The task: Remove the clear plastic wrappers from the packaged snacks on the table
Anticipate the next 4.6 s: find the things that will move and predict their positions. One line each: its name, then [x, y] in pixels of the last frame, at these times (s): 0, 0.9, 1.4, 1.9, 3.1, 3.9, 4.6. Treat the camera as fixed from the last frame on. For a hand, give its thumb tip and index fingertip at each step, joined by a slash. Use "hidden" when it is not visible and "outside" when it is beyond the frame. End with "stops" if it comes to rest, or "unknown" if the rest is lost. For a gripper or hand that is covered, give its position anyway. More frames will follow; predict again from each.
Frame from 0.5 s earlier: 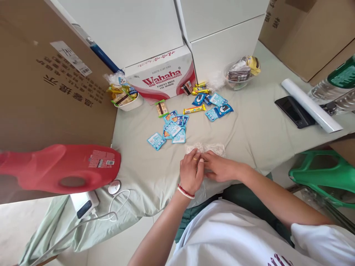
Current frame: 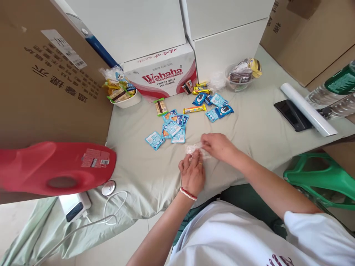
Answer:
plastic-wrapped snack bundle: [197, 151] [242, 54] [237, 68] stops
clear plastic wrap sheet: [216, 81] [216, 81] [216, 81] [215, 83] [204, 146] [205, 158] [203, 155]
right hand: [202, 146]/[201, 146] [250, 39]/[245, 39] [229, 56]/[233, 62] [212, 86]/[212, 82] [217, 143]/[223, 143] [232, 151]/[232, 151] [196, 146]/[196, 144]

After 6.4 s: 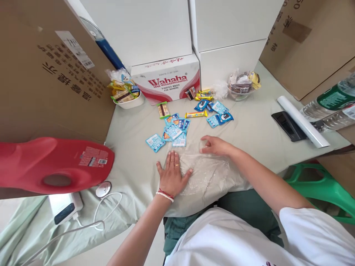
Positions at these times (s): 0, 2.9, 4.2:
brown and blue snack packets: [191, 93] [199, 105] [195, 159]
right hand: [198, 151]/[200, 142] [203, 110]/[197, 105] [196, 170]/[195, 158]

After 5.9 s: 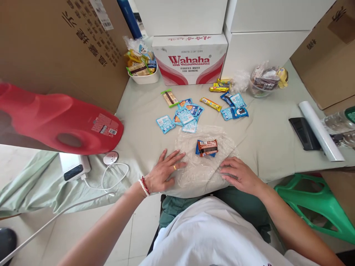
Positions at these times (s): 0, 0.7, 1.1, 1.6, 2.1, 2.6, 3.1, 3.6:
clear plastic wrap sheet: [204, 159] [204, 159] [204, 159] [204, 160] [199, 145] [204, 145] [194, 146] [199, 147]
left hand: [172, 178]/[186, 164] [182, 167]/[186, 158] [180, 168]/[185, 155] [179, 177]/[184, 164] [171, 149]/[169, 149] [199, 159]/[211, 147] [184, 152]/[185, 143] [191, 143]/[189, 144]
right hand: [225, 174]/[220, 173] [205, 155]/[204, 143] [205, 155]/[201, 143] [229, 181]/[222, 175] [221, 139]/[217, 135] [205, 133]/[204, 129] [202, 154]/[198, 153] [197, 154]/[195, 154]

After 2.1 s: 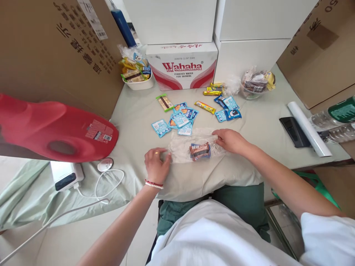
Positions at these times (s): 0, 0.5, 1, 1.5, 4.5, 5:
clear plastic wrap sheet: [195, 147] [200, 146] [190, 148] [197, 148] [259, 70] [259, 70]
brown and blue snack packets: [200, 151] [201, 148] [196, 148] [197, 149] [260, 69] [260, 69]
clear plastic wrap sheet: [232, 84] [232, 84] [232, 84] [232, 84] [229, 84] [203, 145]
left hand: [168, 152]/[166, 152] [195, 160]/[207, 148] [180, 154]/[181, 145] [186, 145]/[184, 145] [170, 177]/[174, 174] [200, 142]/[202, 141]
right hand: [216, 140]/[212, 136] [201, 134]/[199, 131] [197, 155]/[194, 154] [193, 155]/[191, 156] [227, 89]/[226, 91] [213, 138]/[214, 139]

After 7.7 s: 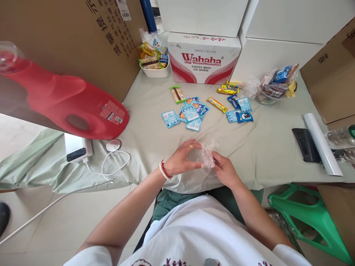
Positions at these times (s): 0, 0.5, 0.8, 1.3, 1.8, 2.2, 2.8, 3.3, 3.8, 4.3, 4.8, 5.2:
clear plastic wrap sheet: [207, 155] [202, 145] [201, 147] [211, 148] [201, 147] [205, 148] [209, 147] stops
dark blue snack packets: [244, 117] [244, 117] [244, 117] [244, 117] [244, 117] [244, 117] [243, 116] [238, 98] [229, 92] [249, 140] [208, 133] [201, 146]
left hand: [205, 165]/[200, 146] [194, 145]/[183, 147] [176, 158]/[166, 160] [199, 162]/[205, 146] [174, 129]/[175, 133] [192, 146]/[190, 135] [190, 152]/[185, 137] [189, 152]/[186, 137] [189, 152]/[186, 137] [191, 152]/[187, 137] stops
right hand: [210, 164]/[204, 156] [214, 149]/[212, 146] [220, 141]/[219, 141] [218, 147]/[213, 146] [225, 141]/[222, 146] [224, 143]/[223, 148] [248, 119]/[246, 114] [237, 99]/[240, 100] [227, 96]/[228, 90] [246, 142]/[253, 132] [209, 137]/[204, 128] [200, 149]/[197, 144]

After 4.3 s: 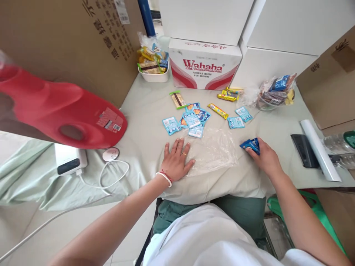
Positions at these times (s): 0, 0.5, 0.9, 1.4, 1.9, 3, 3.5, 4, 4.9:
clear plastic wrap sheet: [214, 151] [214, 151] [214, 151] [214, 151] [209, 155] [208, 150] [213, 150] [199, 150] [212, 159]
dark blue snack packets: [251, 146] [212, 141] [203, 153] [206, 152] [207, 153] [207, 153] [207, 153] [199, 151] [205, 151]
left hand: [193, 160]/[189, 144] [193, 160]/[188, 144] [194, 161]/[187, 144] [191, 158]/[189, 143] [187, 156]/[187, 144] [180, 149]/[181, 149] [198, 145]/[186, 122] [189, 140]/[187, 139] [204, 157]/[210, 152]
right hand: [247, 148]/[254, 138] [213, 145]/[208, 136] [203, 156]/[199, 151] [207, 156]/[205, 143] [221, 175]/[220, 175] [225, 139]/[223, 138] [203, 129]/[206, 135] [205, 154]/[197, 151] [222, 150]/[218, 142]

